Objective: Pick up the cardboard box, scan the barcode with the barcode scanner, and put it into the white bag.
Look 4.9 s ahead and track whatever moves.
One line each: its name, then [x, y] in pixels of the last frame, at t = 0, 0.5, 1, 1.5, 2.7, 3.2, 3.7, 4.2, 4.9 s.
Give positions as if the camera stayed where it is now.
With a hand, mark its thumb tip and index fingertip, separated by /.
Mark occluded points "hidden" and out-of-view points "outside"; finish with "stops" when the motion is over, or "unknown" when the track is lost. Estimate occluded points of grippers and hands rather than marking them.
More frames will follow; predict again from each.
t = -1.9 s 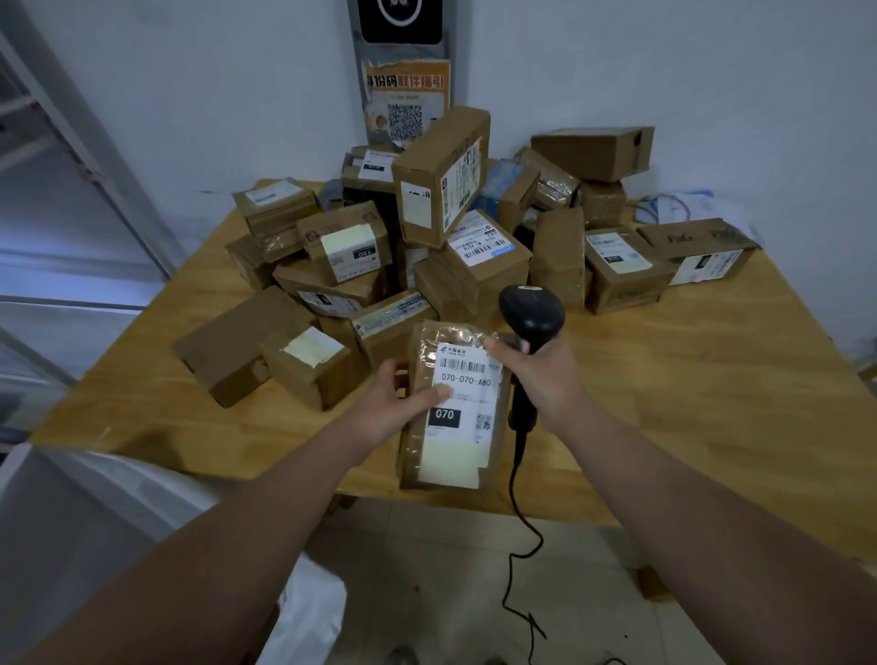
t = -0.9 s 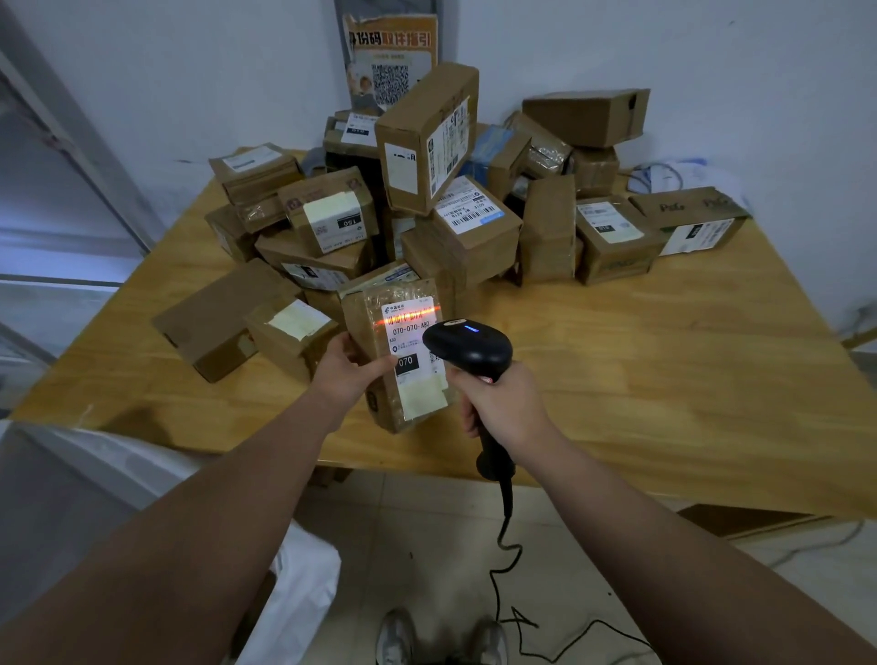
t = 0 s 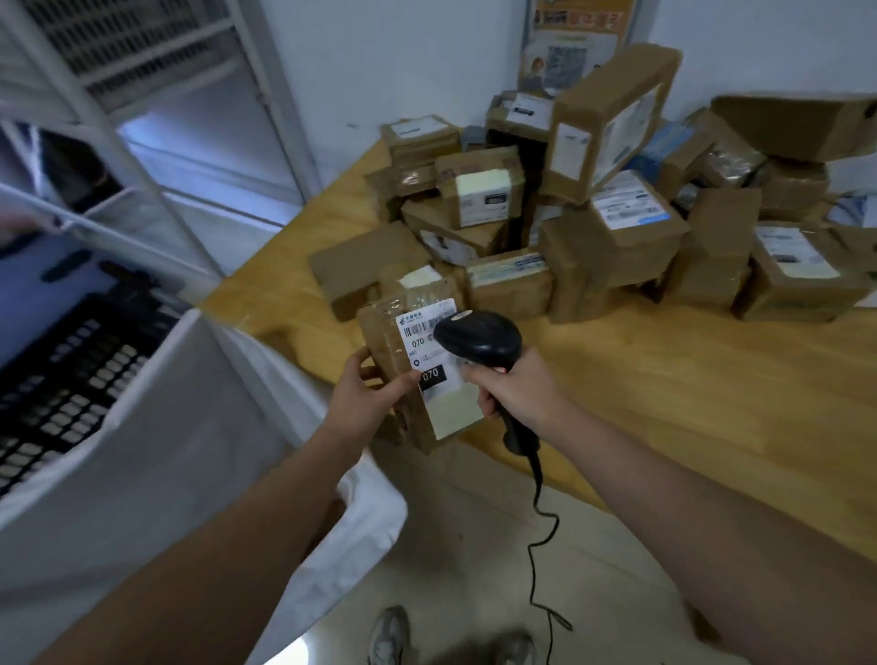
black handheld barcode scanner: [486, 350] [325, 446] [314, 445] [318, 440] [457, 383] [688, 175] [745, 99] outside [686, 43]
taped cardboard box with 070 label: [425, 363] [231, 500] [277, 486] [306, 463] [316, 498] stops
flat cardboard box with yellow-marked label: [611, 123] [611, 123] [611, 123] [611, 123] [611, 123] [611, 123] [606, 133] outside [550, 96]
left hand: [417, 370]/[380, 346] [228, 505]/[190, 492] [268, 476]/[260, 496] [301, 458]/[300, 469] [343, 352]/[346, 337] [573, 174]/[546, 151] [622, 117]/[569, 101] [595, 1]/[585, 25] [552, 95]/[540, 93]
right hand: [461, 370]/[474, 387] [314, 490]/[325, 464] [321, 458]/[313, 434] [344, 463]/[328, 429] [436, 416]/[469, 377] [645, 206]/[687, 168] [703, 123]/[711, 121] outside [640, 68]/[656, 73]

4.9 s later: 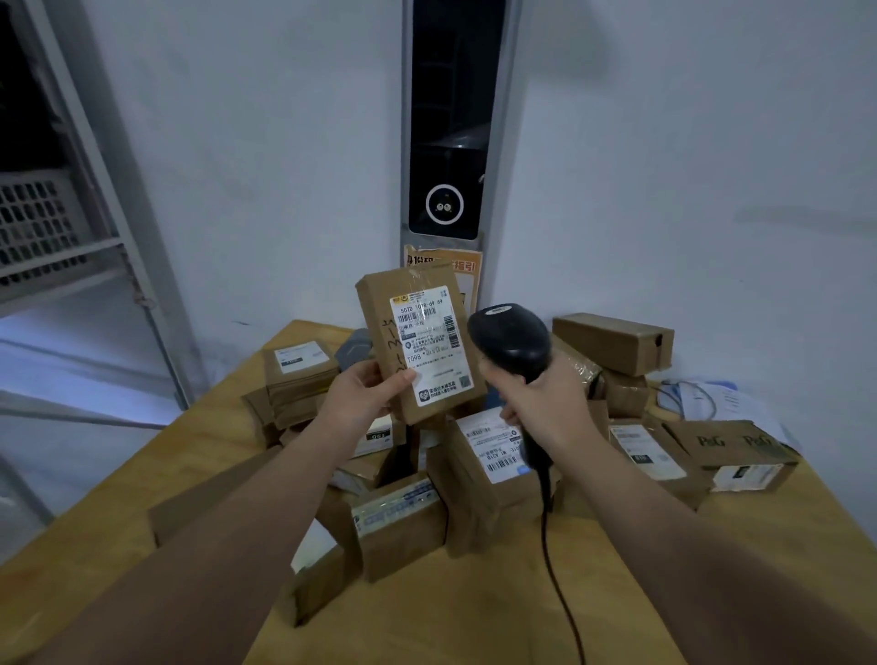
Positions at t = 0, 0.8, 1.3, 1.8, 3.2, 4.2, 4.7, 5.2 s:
black handheld barcode scanner: [514, 348] [477, 391] [392, 430] outside outside outside [547, 546] [586, 471]
flat cardboard box with yellow-marked label: [419, 343] [405, 354] [334, 429] outside outside hidden hidden hidden
left hand: [414, 369]/[405, 360] [402, 383]/[393, 371] [337, 467]/[325, 454] outside outside outside [423, 545]/[410, 519] [492, 458]/[439, 432]
right hand: [482, 365]/[496, 366] [451, 410]/[454, 423] [365, 453]/[374, 462] outside outside outside [523, 580]/[529, 584] [541, 472]/[562, 461]

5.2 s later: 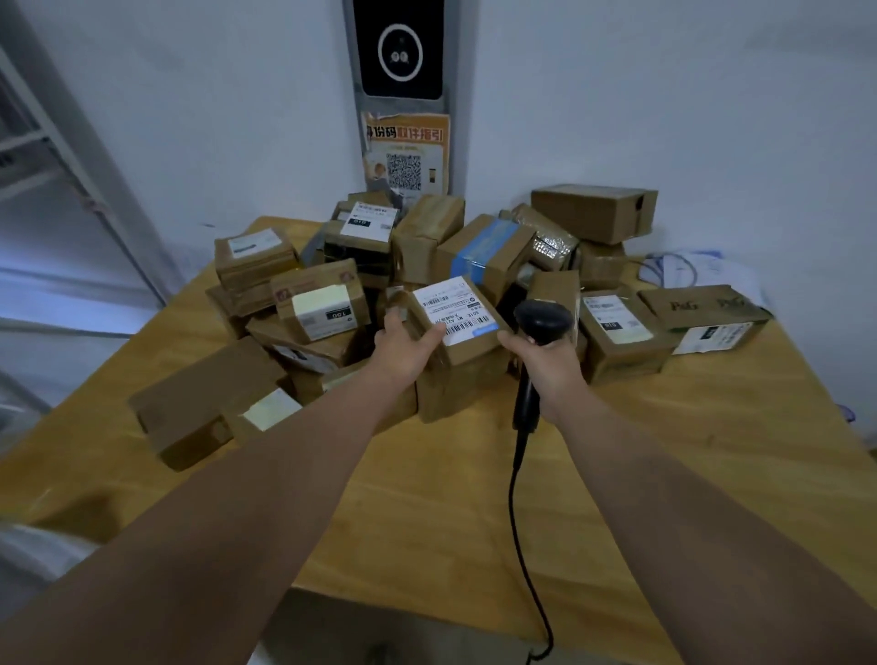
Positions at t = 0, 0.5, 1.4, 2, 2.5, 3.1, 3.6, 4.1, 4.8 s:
black handheld barcode scanner: [541, 329] [528, 343] [554, 309] [534, 305] [521, 325] [526, 327] [491, 348] [222, 515] outside
cardboard box with blue-striped white label: [454, 322] [455, 316] [484, 272] [445, 279] [426, 293] [427, 294] [405, 302] [153, 508] outside
left hand: [446, 322]/[396, 304] [451, 346]/[395, 290] [465, 308]/[430, 285] [434, 308]/[423, 302] [424, 320]/[419, 314] [428, 318]/[420, 311] [409, 336]/[398, 324] [128, 563]/[103, 546] outside
right hand: [494, 332]/[520, 324] [480, 344]/[487, 342] [502, 308]/[501, 296] [496, 314]/[502, 344] [485, 348]/[496, 379] [491, 354]/[499, 382] [456, 373]/[473, 399] [209, 573]/[201, 544] outside

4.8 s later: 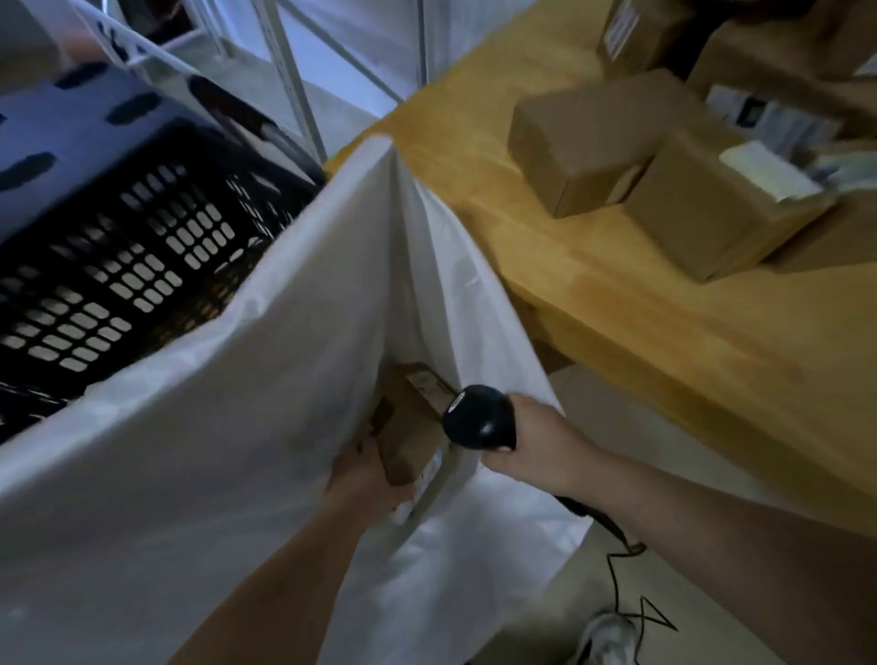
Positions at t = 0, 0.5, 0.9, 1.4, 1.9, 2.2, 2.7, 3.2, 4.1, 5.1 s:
black handheld barcode scanner: [481, 420] [495, 437] [517, 423] outside outside outside outside outside outside outside
cardboard box with blue-striped white label: [411, 459] [445, 477] [427, 487] stops
small cardboard box with 602 label: [726, 203] [726, 203] [726, 203] [726, 203] [726, 203] [743, 198] [695, 214] [741, 198] outside outside
left hand: [417, 479]/[368, 435] [441, 486]/[415, 465] [442, 430]/[437, 435] [688, 338]/[652, 301] outside/[838, 201] [831, 209]/[774, 145] [813, 206]/[768, 170] [812, 183]/[725, 127] outside outside
right hand: [482, 455]/[489, 428] [496, 465]/[499, 433] [516, 457]/[509, 405] outside outside outside outside outside outside outside

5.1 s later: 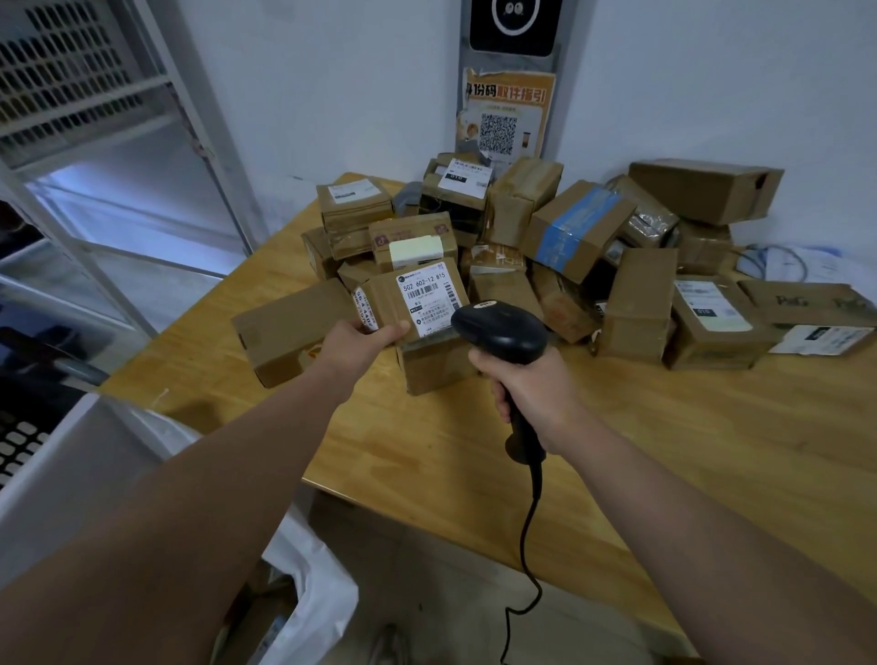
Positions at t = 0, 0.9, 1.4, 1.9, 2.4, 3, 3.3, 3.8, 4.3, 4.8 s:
black handheld barcode scanner: [503, 340] [509, 338] [430, 369] [280, 490] [205, 561] [184, 615] [185, 624] [191, 582] [437, 437] [528, 322]
small cardboard box with 602 label: [414, 304] [410, 309] [332, 361] [175, 556] [171, 637] outside outside hidden hidden hidden
left hand: [408, 320]/[395, 325] [403, 323]/[387, 326] [334, 384]/[303, 388] [161, 583]/[136, 593] outside/[135, 650] outside outside [164, 598]/[162, 602] [328, 456]/[325, 427] [418, 348]/[411, 319]
right hand: [469, 355]/[487, 384] [479, 369]/[492, 385] [408, 405]/[422, 412] [269, 539]/[276, 505] [193, 599]/[205, 568] [181, 639]/[195, 614] [185, 648]/[198, 614] [189, 614]/[204, 582] [429, 475]/[449, 445] [508, 344]/[524, 328]

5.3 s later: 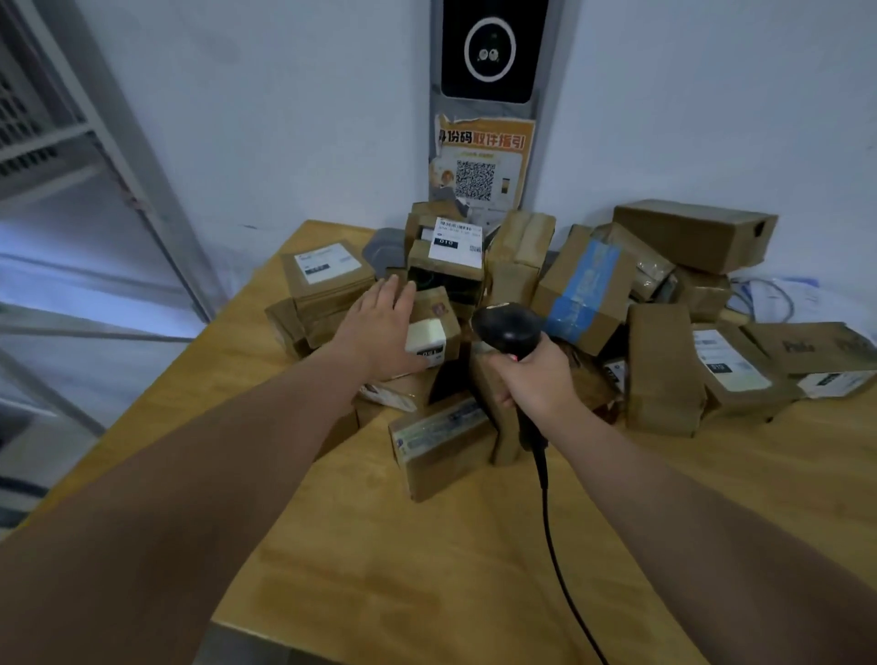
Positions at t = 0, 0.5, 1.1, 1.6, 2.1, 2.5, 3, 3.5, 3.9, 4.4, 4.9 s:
black handheld barcode scanner: [508, 335] [579, 355] [654, 369] [609, 396] [603, 410] [599, 412] [602, 417] [567, 451] [434, 573] outside outside
red-printed cardboard box with 150 label: [418, 329] [451, 328] [543, 359] [473, 349] [464, 335] [457, 333] [455, 332] [446, 398] [309, 535] outside outside
left hand: [434, 356]/[409, 274] [462, 315]/[423, 248] [543, 393]/[493, 361] [477, 378]/[432, 326] [465, 377]/[416, 308] [458, 374]/[405, 305] [459, 373]/[406, 307] [462, 437]/[400, 372] [291, 584]/[243, 539] outside outside
right hand: [487, 353]/[503, 337] [541, 359]/[537, 357] [597, 375]/[598, 352] [571, 414]/[579, 430] [573, 442]/[585, 469] [571, 444]/[588, 475] [576, 449]/[590, 473] [536, 481]/[553, 516] [390, 630]/[404, 617] outside outside

